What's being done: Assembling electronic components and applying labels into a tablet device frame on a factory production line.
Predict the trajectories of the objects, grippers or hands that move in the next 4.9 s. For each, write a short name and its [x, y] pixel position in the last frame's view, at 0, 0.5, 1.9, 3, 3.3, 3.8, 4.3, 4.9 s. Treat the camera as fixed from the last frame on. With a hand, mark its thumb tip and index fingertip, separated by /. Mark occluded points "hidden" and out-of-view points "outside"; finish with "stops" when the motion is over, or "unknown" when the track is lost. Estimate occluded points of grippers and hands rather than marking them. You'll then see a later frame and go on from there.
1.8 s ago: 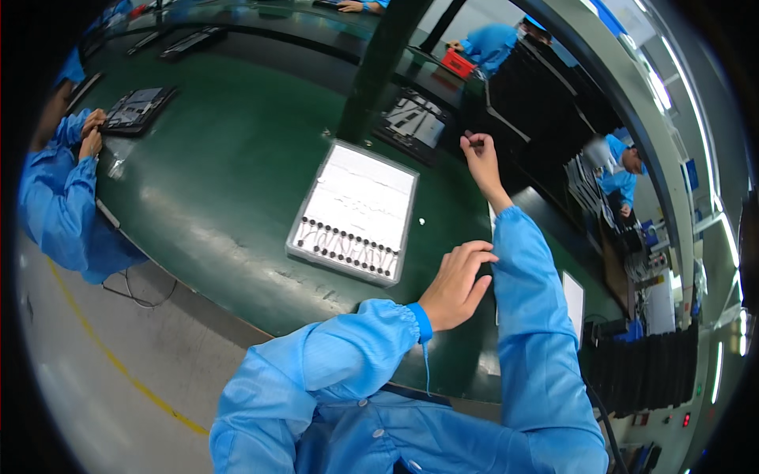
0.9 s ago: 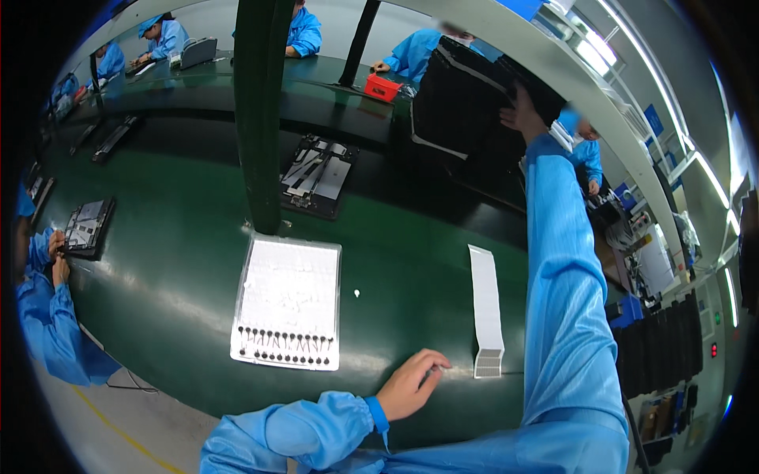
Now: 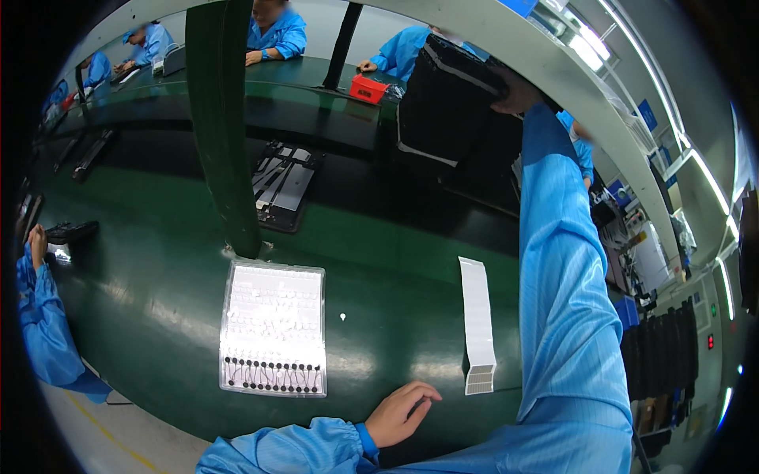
black tweezers: hidden hidden [443, 245] [509, 343] [509, 344] [516, 338] [523, 333] [432, 303]
open black and silver tablet frame: hidden hidden [399, 368] [392, 361] [392, 361] [392, 361] [395, 369] [417, 391]
small grey adhesive strip: hidden hidden hidden hidden [486, 357] [488, 350] [494, 335] [382, 319]
left hand: [429, 403]/[436, 397] [432, 402]/[442, 398] [375, 434]/[345, 412] [466, 391]/[476, 377] [467, 389]/[476, 376] [466, 387]/[476, 375] [388, 279]/[362, 279] [372, 324]/[380, 315]
right hand: [496, 102]/[493, 71] [500, 88]/[507, 71] [431, 254]/[418, 242] [504, 345]/[498, 342] [502, 347]/[496, 343] [512, 339]/[504, 337] [520, 327]/[513, 323] [425, 303]/[420, 298]

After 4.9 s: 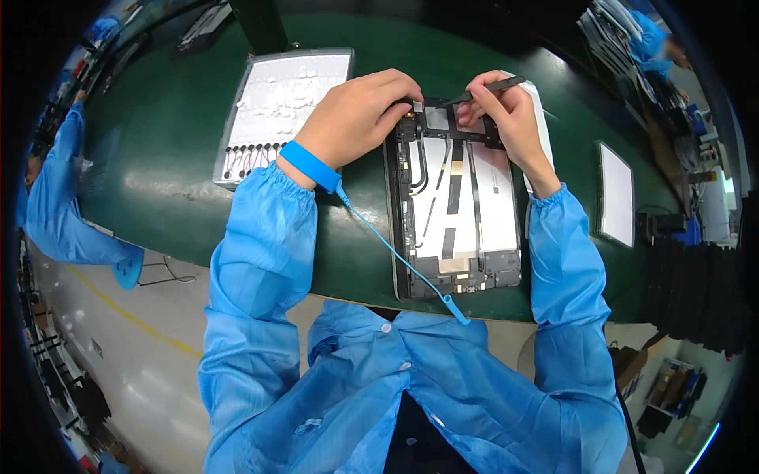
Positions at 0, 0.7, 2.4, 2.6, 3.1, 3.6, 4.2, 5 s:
black tweezers: [480, 91] [474, 91] [570, 192] [577, 178] [518, 102] [508, 102] [541, 107] [294, 91]
open black and silver tablet frame: [457, 198] [453, 198] [443, 194] [443, 194] [449, 204] [451, 205] [456, 201] [464, 217]
small grey adhesive strip: hidden hidden [540, 201] [547, 177] [479, 118] hidden hidden hidden
left hand: [403, 104]/[414, 95] [393, 110]/[410, 109] [526, 223]/[540, 216] [528, 222]/[539, 214] [454, 123]/[462, 112] [455, 126]/[463, 126] [461, 131]/[471, 127] [476, 133]/[476, 117]
right hand: [471, 87]/[466, 87] [459, 92]/[455, 93] [565, 191]/[560, 189] [575, 174]/[567, 168] [520, 98]/[503, 96] [505, 100]/[489, 97] [527, 105]/[521, 96] [308, 115]/[282, 109]

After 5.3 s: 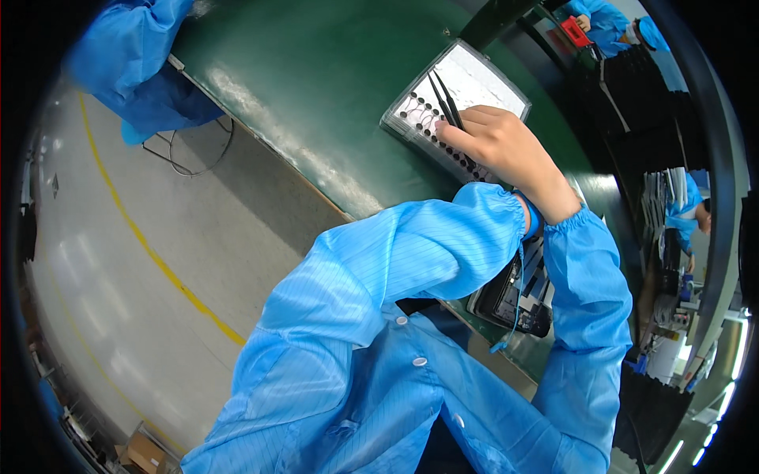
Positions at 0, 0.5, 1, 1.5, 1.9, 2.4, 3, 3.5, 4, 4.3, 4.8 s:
black tweezers: [447, 102] [564, 108] [549, 121] [539, 126] [533, 125] [527, 123] [608, 192] [610, 235] [602, 233] [592, 242] [576, 225]
open black and silver tablet frame: [518, 278] [523, 255] stops
coin vibration motor with wires: hidden hidden [500, 118] [493, 120] [488, 120] [485, 124] [572, 183] [594, 217] [584, 224] [573, 232] [562, 217]
left hand: [551, 214]/[553, 203] [534, 170]/[536, 163] [496, 122]/[494, 114] [488, 119]/[486, 112] [482, 122]/[476, 112] [481, 125]/[478, 115] [506, 127]/[519, 114] [589, 218]/[594, 212] [581, 228]/[589, 221] [572, 228]/[571, 222] [559, 220]/[558, 215]
right hand: [461, 139]/[445, 127] [524, 121]/[532, 105] [512, 115]/[523, 106] [503, 118]/[517, 116] [500, 119]/[517, 120] [493, 120]/[516, 121] [582, 185]/[595, 184] [603, 225]/[601, 223] [591, 225]/[592, 224] [578, 236]/[584, 235] [560, 220]/[569, 218]

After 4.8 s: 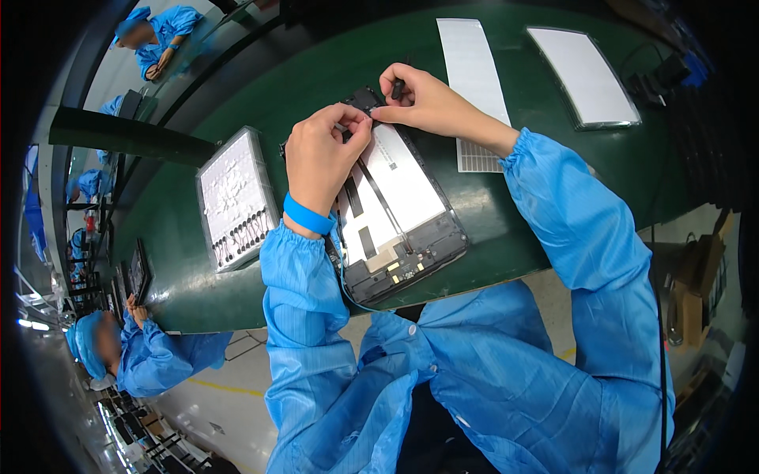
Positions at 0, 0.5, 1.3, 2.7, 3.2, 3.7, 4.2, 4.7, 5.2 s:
black tweezers: [397, 89] [391, 89] [458, 136] [412, 6] [514, 92] [508, 104] [525, 83] [370, 93] [358, 103]
open black and silver tablet frame: [382, 199] [382, 199] [380, 193] [230, 89] stops
small grey adhesive strip: hidden hidden hidden hidden hidden [474, 132] [489, 106] [351, 135] [343, 147]
left hand: [364, 126]/[360, 123] [363, 122]/[357, 120] [318, 163]/[302, 130] [338, 172]/[339, 156] [472, 174]/[494, 156] [465, 169]/[482, 149] [468, 167]/[486, 141] [304, 158]/[298, 135] [309, 160]/[310, 139]
right hand: [375, 117]/[386, 95] [371, 114]/[378, 89] [430, 161]/[448, 147] outside/[399, 6] [510, 82]/[493, 87] [497, 109]/[492, 108] [517, 82]/[506, 83] [361, 93]/[364, 95] [346, 105]/[350, 107]

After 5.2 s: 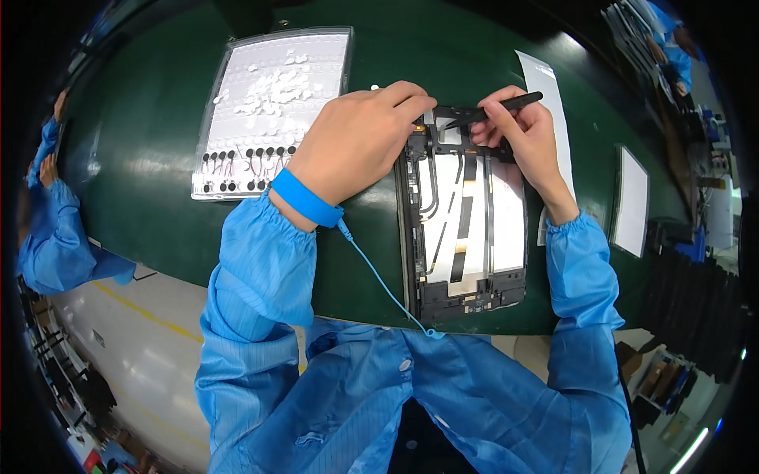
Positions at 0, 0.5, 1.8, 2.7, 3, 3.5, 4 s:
black tweezers: [495, 109] [489, 106] [577, 187] [527, 108] [520, 104] [524, 104] [516, 65]
open black and silver tablet frame: [465, 211] [461, 214] [481, 220] [463, 222] [463, 218] [465, 219] [465, 212]
left hand: [408, 124]/[427, 104] [406, 130]/[433, 126] [530, 226]/[541, 216] [466, 142]/[475, 123] [467, 143]/[475, 127] [470, 149]/[487, 137] [486, 146]/[481, 114]
right hand: [485, 103]/[478, 103] [475, 104]/[471, 104] [574, 185]/[567, 183] [527, 100]/[512, 102] [522, 99]/[506, 100] [521, 104]/[510, 95] [490, 67]/[472, 57]

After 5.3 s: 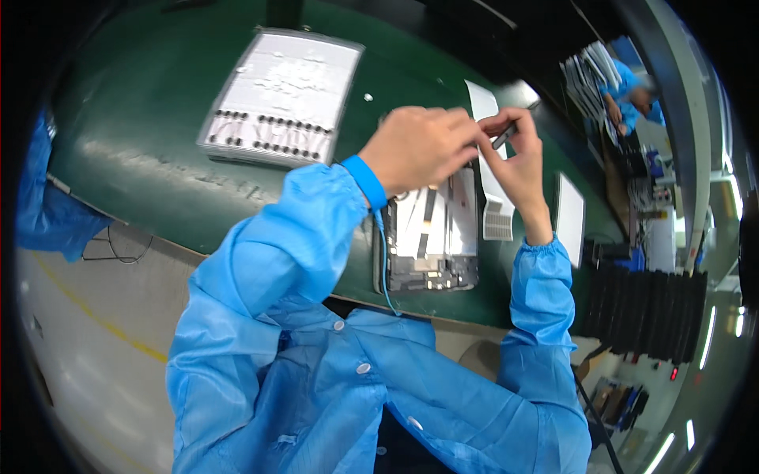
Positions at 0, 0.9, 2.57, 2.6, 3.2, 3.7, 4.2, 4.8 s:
black tweezers: [512, 128] [488, 168] [506, 161] [508, 161] [499, 162] [498, 157] [486, 154] [483, 152]
coin vibration motor with wires: hidden [454, 163] [458, 140] [460, 144] [472, 147] [463, 154] stops
left hand: [470, 154]/[470, 140] [451, 169]/[446, 159] [455, 139]/[455, 132] [457, 143]/[457, 135] [468, 143]/[464, 140] [458, 153]/[454, 148] [456, 159]/[450, 152] [456, 159]/[450, 153]
right hand: [475, 130]/[492, 117] [456, 171]/[470, 165] [492, 151]/[506, 148] [494, 151]/[508, 148] [484, 154]/[495, 148] [476, 154]/[489, 148] [463, 155]/[477, 147] [457, 157]/[473, 145]

